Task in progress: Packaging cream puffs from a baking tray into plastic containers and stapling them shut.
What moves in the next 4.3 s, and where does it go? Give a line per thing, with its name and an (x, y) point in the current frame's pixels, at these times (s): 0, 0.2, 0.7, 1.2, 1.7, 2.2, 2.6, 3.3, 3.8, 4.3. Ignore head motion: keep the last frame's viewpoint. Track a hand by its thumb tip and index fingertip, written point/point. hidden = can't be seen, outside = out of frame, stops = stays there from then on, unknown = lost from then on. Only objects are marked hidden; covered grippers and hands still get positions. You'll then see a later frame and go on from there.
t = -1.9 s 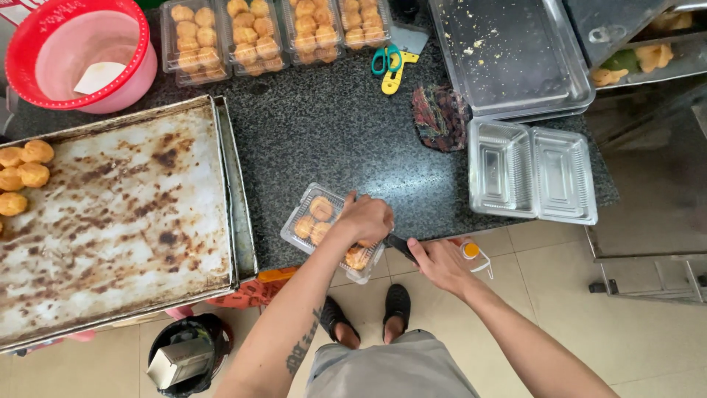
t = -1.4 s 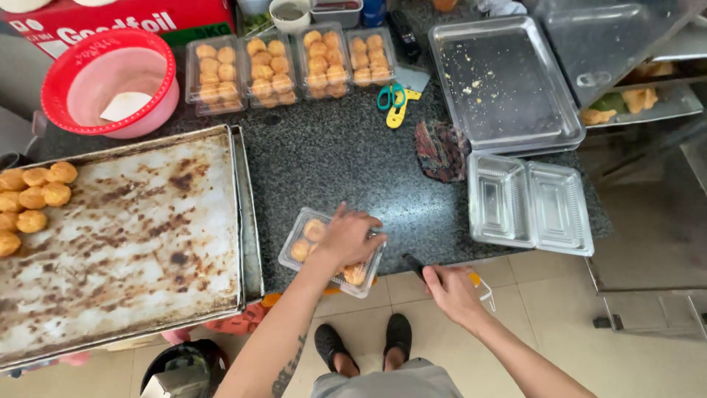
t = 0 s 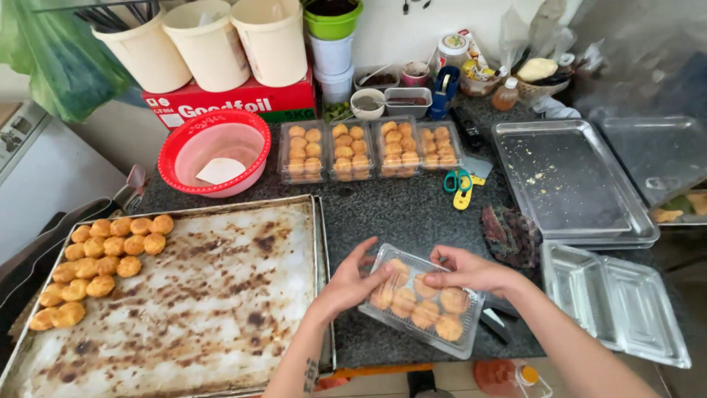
clear plastic box of cream puffs: (423, 301) (446, 273) (461, 191) (441, 136) stops
clear plastic clamshell container: (614, 303) (614, 303) (614, 303) (614, 303) (614, 303) (614, 303) (614, 303) (589, 283) (601, 283) (602, 280)
stack of clear clamshell containers: (614, 305) (614, 305) (614, 305) (614, 305) (614, 305) (614, 305) (614, 305) (614, 305) (618, 289) (629, 288)
left hand: (388, 267)/(369, 238) (419, 240)/(412, 224) (406, 182)/(391, 178) (395, 210)/(380, 204) (388, 214)/(384, 216) (512, 259)/(506, 221) (492, 305)/(482, 274) (700, 317)/(679, 302) (689, 288)/(672, 283) (672, 281)/(670, 282)
right hand: (427, 278)/(434, 272) (456, 244)/(455, 243) (479, 179)/(473, 175) (454, 126)/(461, 136) (477, 123)/(482, 130) (457, 210)/(411, 212) (523, 252)/(501, 244) (660, 281)/(639, 283) (688, 276)/(654, 260) (694, 271)/(660, 257)

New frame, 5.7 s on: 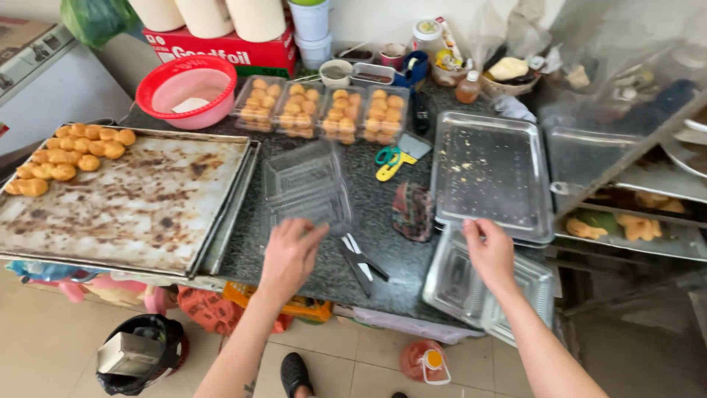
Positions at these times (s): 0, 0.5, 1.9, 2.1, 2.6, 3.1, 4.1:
black plier stapler: (359, 261) (360, 253) hidden hidden hidden (361, 244) (361, 244)
clear plastic clamshell container: (306, 193) (301, 213) (282, 210) stops
stack of clear clamshell containers: (488, 285) (517, 306) stops
golden cream puff: (34, 187) (34, 187) (34, 187) (34, 187) (28, 192) (91, 152) (272, 197)
left hand: (315, 244)/(326, 228) (285, 258)/(297, 251) (4, 207)/outside (3, 214)/(3, 210) outside (63, 180)/(68, 172) (161, 191)/(165, 181)
right hand: (466, 223)/(468, 228) (353, 269)/(363, 241) (78, 163)/(83, 154) (27, 176)/(36, 167) (21, 198)/(24, 184) (85, 152)/(100, 145) (290, 188)/(304, 190)

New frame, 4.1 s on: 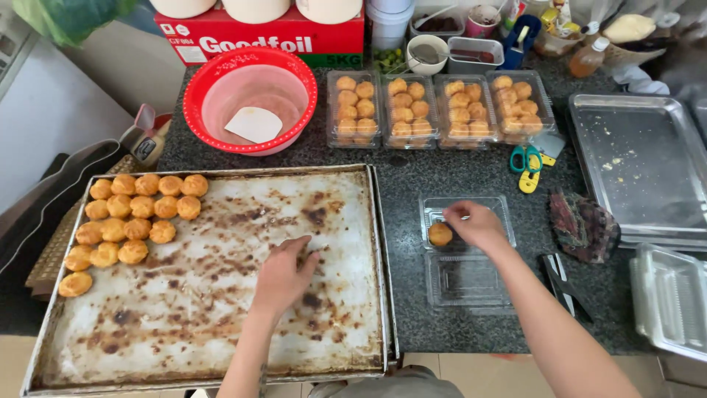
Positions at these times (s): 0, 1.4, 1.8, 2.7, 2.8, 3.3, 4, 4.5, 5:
golden cream puff: (75, 284) (74, 278) (216, 207) (465, 235) stops
golden cream puff: (189, 207) (189, 207) (189, 207) (189, 207) (189, 207) (189, 207) (200, 209) (388, 193) (495, 234)
left hand: (315, 255)/(306, 237) (101, 326)/(89, 312) (206, 260)/(204, 243) (340, 252)/(335, 238) (328, 253)/(324, 238) (185, 285)/(178, 273) (142, 290)/(142, 276) (310, 242)/(312, 226) (400, 240)/(398, 225)
right hand: (443, 215)/(451, 212) (81, 285)/(87, 261) (225, 215)/(224, 193) (467, 235)/(470, 217) (458, 220)/(463, 204) (239, 214)/(238, 199) (196, 213)/(204, 194) (387, 197)/(394, 179) (495, 236)/(496, 219)

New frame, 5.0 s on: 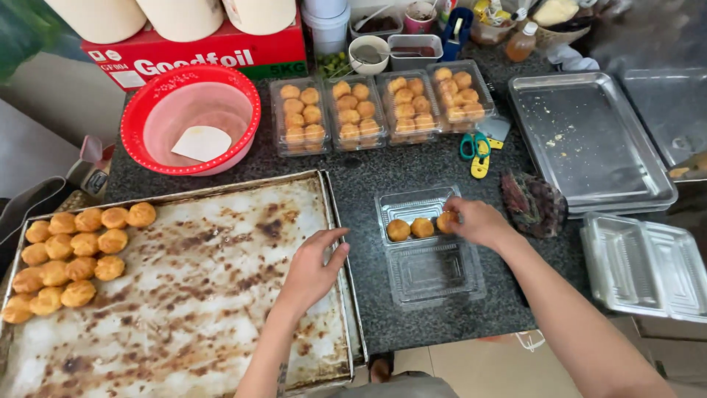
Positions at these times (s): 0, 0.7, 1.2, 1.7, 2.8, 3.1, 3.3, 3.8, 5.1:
golden cream puff: (141, 214) (141, 214) (136, 218) (151, 221) (394, 210) (389, 214) stops
golden cream puff: (77, 293) (77, 293) (77, 293) (77, 293) (77, 293) (77, 293) (77, 293) (77, 293) (373, 190)
left hand: (346, 245)/(344, 230) (224, 275)/(219, 259) (141, 309)/(138, 299) (130, 305)/(125, 291) (296, 253)/(291, 239) (292, 253)/(288, 241) (247, 262)/(242, 249) (74, 361)/(75, 349) (263, 266)/(260, 249)
right hand: (447, 225)/(447, 208) (303, 192)/(302, 177) (142, 225)/(143, 196) (146, 224)/(161, 205) (395, 210)/(404, 191) (399, 196)/(403, 194) (361, 181)/(364, 179) (91, 287)/(86, 270) (370, 196)/(375, 178)

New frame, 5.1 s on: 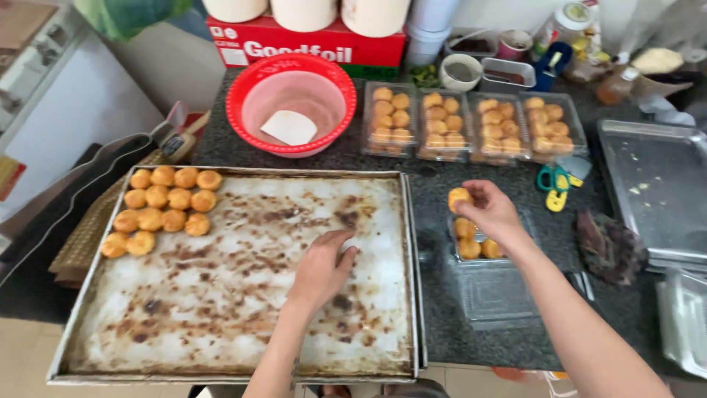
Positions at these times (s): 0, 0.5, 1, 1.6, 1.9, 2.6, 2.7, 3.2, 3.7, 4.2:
golden cream puff: (460, 199) (485, 225) stops
golden cream puff: (140, 242) (140, 242) (140, 242) (140, 242) (140, 242) (138, 242) (142, 242) (332, 197) (516, 217) (499, 225)
left hand: (352, 249)/(350, 233) (383, 255)/(379, 241) (369, 255)/(365, 242) (275, 255)/(272, 241) (187, 284)/(183, 269) (156, 297)/(151, 285) (156, 299)/(153, 287) (290, 252)/(284, 233) (385, 248)/(380, 231) (380, 257)/(374, 239)
right hand: (456, 205)/(461, 188) (481, 221)/(494, 218) (485, 226)/(495, 219) (409, 172)/(413, 168) (236, 204)/(239, 190) (142, 252)/(124, 228) (135, 252)/(128, 226) (335, 190)/(328, 181) (510, 222)/(517, 206) (503, 217)/(511, 212)

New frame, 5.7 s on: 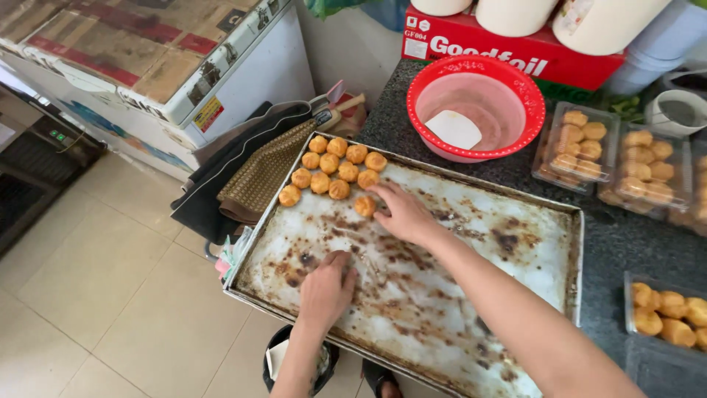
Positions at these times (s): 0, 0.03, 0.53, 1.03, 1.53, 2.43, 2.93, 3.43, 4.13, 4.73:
clear plastic clamshell container: (667, 337) (667, 337) (667, 337) (667, 337) (667, 337) (667, 337) (665, 369) (693, 375) (691, 363) (697, 355)
golden cream puff: (365, 206) (364, 207) (362, 209) (432, 207) (691, 291) (697, 322) (696, 326) (694, 337) (694, 337) hidden
left hand: (353, 272)/(350, 257) (354, 272)/(350, 257) (360, 280)/(354, 265) (362, 281)/(357, 262) (568, 295)/(561, 274) outside outside outside outside outside
right hand: (376, 215)/(370, 186) (378, 217)/(372, 188) (371, 222)/(355, 198) (436, 225)/(431, 194) outside outside outside outside outside outside

